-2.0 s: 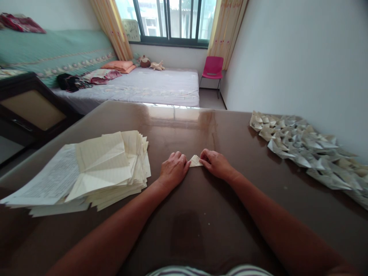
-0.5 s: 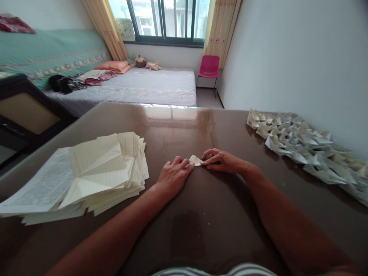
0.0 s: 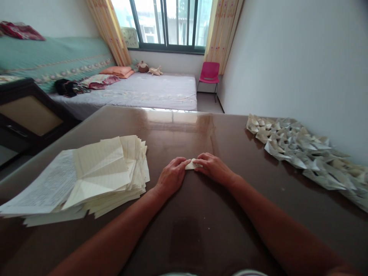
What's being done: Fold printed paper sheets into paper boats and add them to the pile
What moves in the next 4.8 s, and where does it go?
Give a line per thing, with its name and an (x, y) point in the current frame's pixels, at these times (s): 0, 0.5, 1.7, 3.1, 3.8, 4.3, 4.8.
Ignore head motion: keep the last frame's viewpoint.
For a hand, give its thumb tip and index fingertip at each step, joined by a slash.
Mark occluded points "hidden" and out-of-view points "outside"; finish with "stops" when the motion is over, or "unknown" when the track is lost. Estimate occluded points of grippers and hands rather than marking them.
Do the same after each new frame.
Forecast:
cream folded paper boat: (191, 165) (192, 159) (193, 168) (195, 171) stops
left hand: (184, 168)/(193, 161) (187, 164)/(188, 157) (189, 170)/(190, 164) (191, 182)/(196, 175) (190, 188)/(196, 180) (191, 186)/(197, 181) (194, 187)/(200, 181)
right hand: (195, 170)/(191, 164) (198, 164)/(193, 162) (194, 168)/(193, 164) (198, 174)/(202, 173) (196, 167)/(197, 166) stops

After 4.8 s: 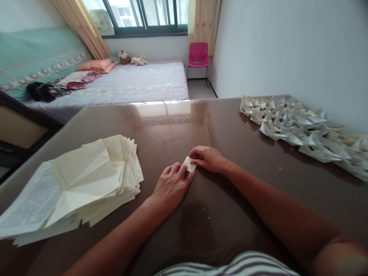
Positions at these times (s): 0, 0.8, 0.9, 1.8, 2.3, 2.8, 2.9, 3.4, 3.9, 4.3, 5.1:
left hand: (189, 181)/(196, 173) (181, 168)/(181, 166) (179, 165)/(178, 165) (182, 167)/(183, 166) (183, 170)/(185, 166) (184, 169)/(185, 166) (183, 169)/(184, 166) (179, 163)/(180, 162) (181, 166)/(183, 167) (185, 172)/(190, 168) (186, 171)/(190, 170)
right hand: (192, 162)/(192, 159) (188, 167)/(187, 161) (187, 166)/(188, 160) (186, 167)/(188, 164) (187, 167)/(187, 167) (190, 167)/(191, 167) (190, 166)/(192, 166) (196, 155)/(199, 154) (200, 154)/(202, 151) (194, 162)/(191, 156) (197, 166)/(191, 164)

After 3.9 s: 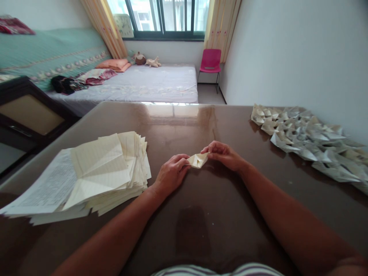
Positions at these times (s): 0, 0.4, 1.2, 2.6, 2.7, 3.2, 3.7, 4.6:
cream folded paper boat: (198, 160) (203, 168) (202, 170) (201, 172) (203, 171) (201, 172) (204, 177) (198, 168)
left hand: (190, 168)/(191, 168) (193, 174)/(198, 170) (194, 173)/(197, 172) (201, 177)/(201, 173) (202, 178)/(202, 175) (203, 179)/(204, 179) (203, 183)/(206, 183) (196, 172)/(194, 165)
right hand: (210, 157)/(211, 154) (203, 164)/(200, 158) (205, 169)/(199, 167) (205, 169)/(201, 167) (206, 169)/(203, 166) (206, 171)/(202, 169) (205, 172)/(203, 171) (203, 172)/(200, 168)

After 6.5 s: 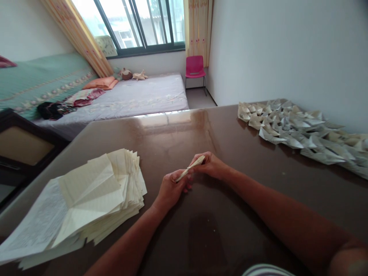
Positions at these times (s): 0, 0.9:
cream folded paper boat: (190, 166) (192, 175)

